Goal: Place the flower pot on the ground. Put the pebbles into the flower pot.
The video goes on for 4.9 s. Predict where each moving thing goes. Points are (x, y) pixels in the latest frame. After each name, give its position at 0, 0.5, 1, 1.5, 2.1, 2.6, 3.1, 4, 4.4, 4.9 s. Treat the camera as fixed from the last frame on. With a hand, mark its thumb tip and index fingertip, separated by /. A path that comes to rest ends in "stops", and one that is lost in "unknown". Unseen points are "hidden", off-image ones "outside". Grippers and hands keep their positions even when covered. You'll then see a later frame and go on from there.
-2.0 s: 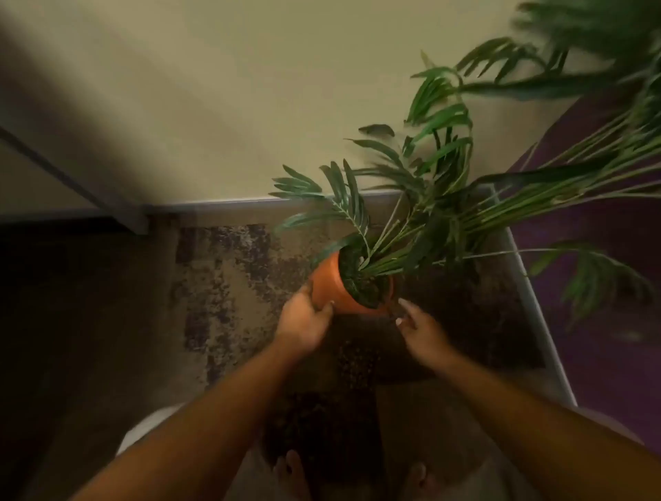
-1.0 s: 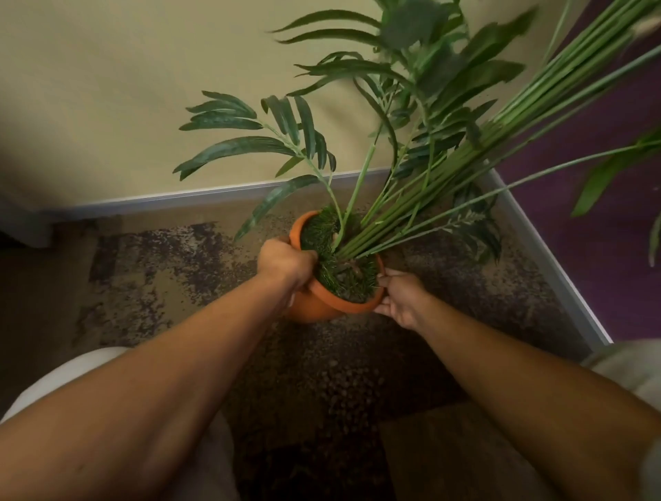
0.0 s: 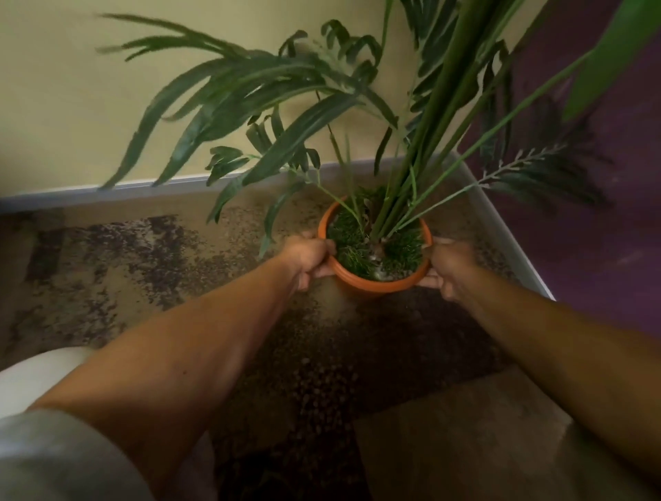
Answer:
brown clay pebbles: (324, 393) (324, 393) (324, 393) (324, 393) (325, 399) (335, 338) (374, 261) (321, 395) (329, 389) (327, 387)
left hand: (333, 255)/(335, 242) (340, 255)/(344, 243) (305, 262)/(314, 293) (324, 373)/(306, 365) (308, 352)/(312, 351) (318, 323)/(326, 324) (353, 259)/(357, 253) (317, 348)/(321, 341) (309, 381)/(297, 370) (295, 369)/(296, 364)
right hand: (424, 250)/(414, 242) (423, 248)/(416, 240) (406, 325)/(402, 325) (359, 379)/(349, 360) (361, 369)/(349, 366) (357, 355)/(347, 359) (385, 272)/(386, 273) (355, 373)/(347, 368) (346, 399)/(341, 366) (333, 378)/(331, 365)

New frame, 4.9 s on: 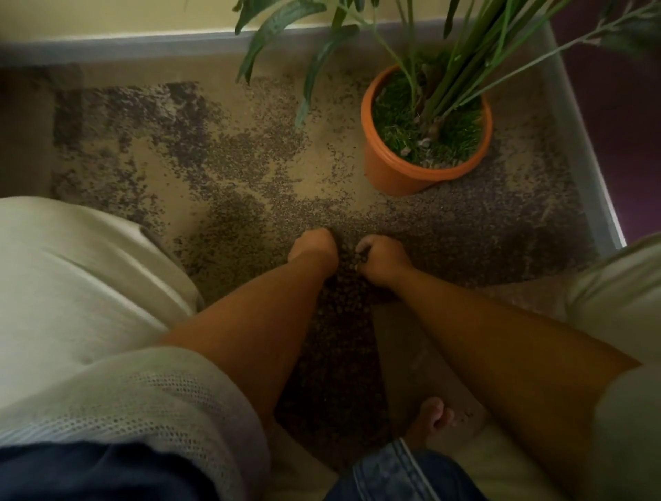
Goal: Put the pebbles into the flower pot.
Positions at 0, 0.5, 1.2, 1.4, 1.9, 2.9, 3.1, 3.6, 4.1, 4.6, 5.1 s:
brown clay pebbles: (350, 275) (347, 270) (368, 225) (379, 217) (426, 156) (345, 277) (345, 277) (346, 274) (347, 266) stops
left hand: (320, 255)/(321, 252) (322, 254)/(321, 250) (322, 250)/(321, 244) (327, 245)/(330, 246) (360, 185)/(349, 180) (363, 186)/(359, 198) (325, 281)/(314, 268) (323, 299)/(315, 290) (324, 271)/(324, 273) (322, 258)/(321, 243) (327, 247)/(340, 233)
right hand: (357, 267)/(356, 255) (361, 254)/(352, 254) (371, 230)/(368, 228) (381, 223)/(376, 217) (415, 173)/(418, 162) (365, 247)/(378, 254) (349, 311)/(387, 273) (354, 301)/(370, 263) (362, 277)/(361, 264) (354, 272)/(358, 253) (357, 265)/(352, 251)

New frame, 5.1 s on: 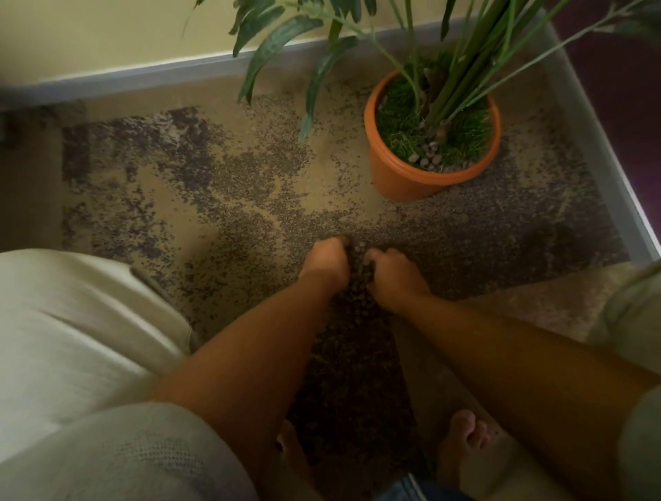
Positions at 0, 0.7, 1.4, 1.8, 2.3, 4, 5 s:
brown clay pebbles: (359, 279) (361, 275) (362, 274) (373, 234) (435, 153) (359, 276) (363, 277)
left hand: (339, 261)/(351, 244) (338, 256)/(350, 253) (341, 254)/(351, 252) (360, 215)/(360, 213) (415, 144)/(423, 134) (330, 262)/(327, 260) (343, 272)/(343, 273)
right hand: (371, 276)/(365, 262) (374, 278)/(364, 269) (377, 270)/(370, 271) (380, 247)/(373, 247) (444, 175)/(447, 162) (376, 247)/(349, 243) (379, 260)/(365, 257)

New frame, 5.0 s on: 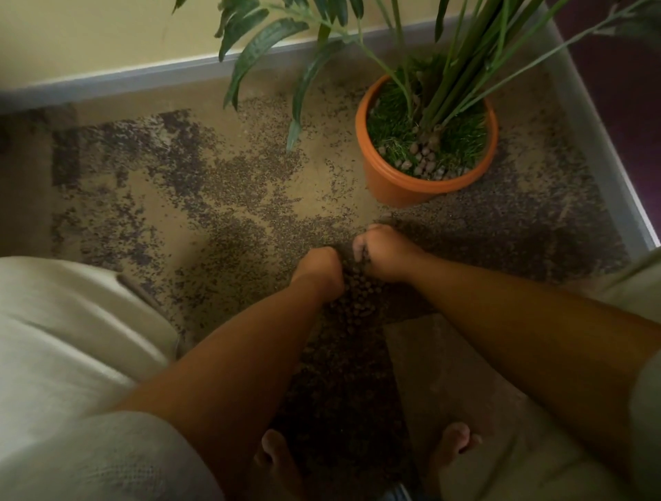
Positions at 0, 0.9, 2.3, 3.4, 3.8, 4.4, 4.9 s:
brown clay pebbles: (355, 285) (361, 270) (361, 299) (361, 299) (364, 295) (363, 293) (364, 289)
left hand: (335, 280)/(335, 281) (335, 262)/(331, 258) (350, 149)/(354, 151) (336, 272)/(360, 265) (346, 277)/(353, 266) (354, 279)/(351, 268) (346, 271)/(353, 268)
right hand: (372, 268)/(358, 264) (374, 269)/(369, 271) (423, 221)/(415, 217) (400, 268)/(396, 273) (387, 301)/(380, 273) (384, 291)/(378, 289) (390, 281)/(384, 284)

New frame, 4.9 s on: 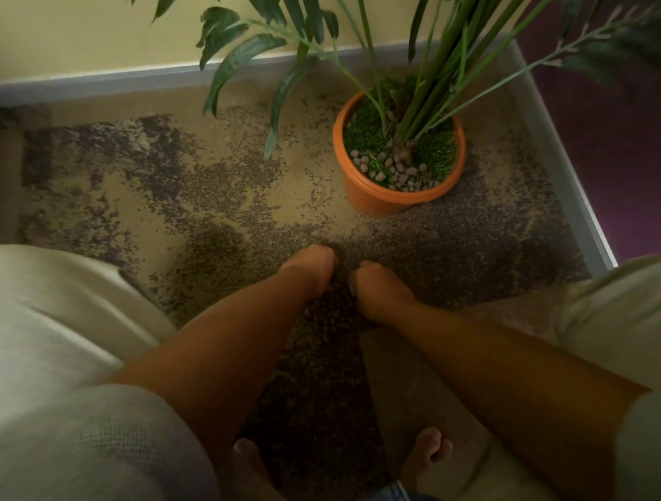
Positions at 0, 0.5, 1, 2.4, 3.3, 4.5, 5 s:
brown clay pebbles: (340, 295) (345, 293) (354, 292) (403, 169) (346, 297) (337, 292) (338, 292)
left hand: (323, 278)/(331, 275) (326, 280)/(329, 271) (335, 281)/(335, 288) (370, 134)/(370, 138) (321, 312)/(329, 271) (317, 288)/(321, 288) (319, 288)/(324, 289)
right hand: (366, 288)/(360, 291) (365, 289)/(357, 293) (373, 269)/(366, 276) (449, 155)/(440, 151) (348, 304)/(341, 278) (349, 291)/(339, 289) (349, 281)/(342, 286)

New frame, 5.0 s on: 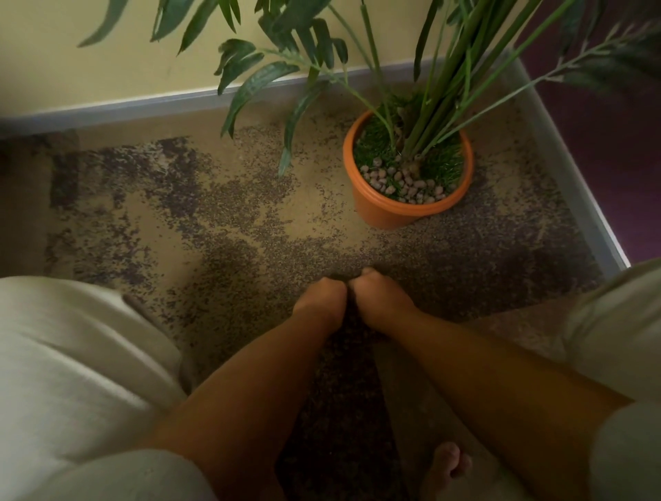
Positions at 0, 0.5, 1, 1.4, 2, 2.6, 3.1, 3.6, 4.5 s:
brown clay pebbles: (350, 304) (366, 255) (407, 179) (401, 180) (353, 319) (352, 319) (352, 308) (393, 200) (409, 173)
left hand: (332, 300)/(336, 301) (345, 243)/(354, 243) (385, 166)/(382, 154) (370, 158)/(371, 151) (329, 325)/(349, 287) (337, 333)/(342, 319) (336, 310)/(343, 304) (370, 208)/(371, 194) (391, 145)/(397, 138)
right hand: (361, 293)/(355, 298) (371, 275)/(366, 271) (428, 190)/(430, 176) (427, 215)/(423, 206) (364, 331)/(356, 301) (364, 312)/(359, 317) (372, 309)/(363, 303) (398, 240)/(403, 226) (431, 176)/(436, 165)

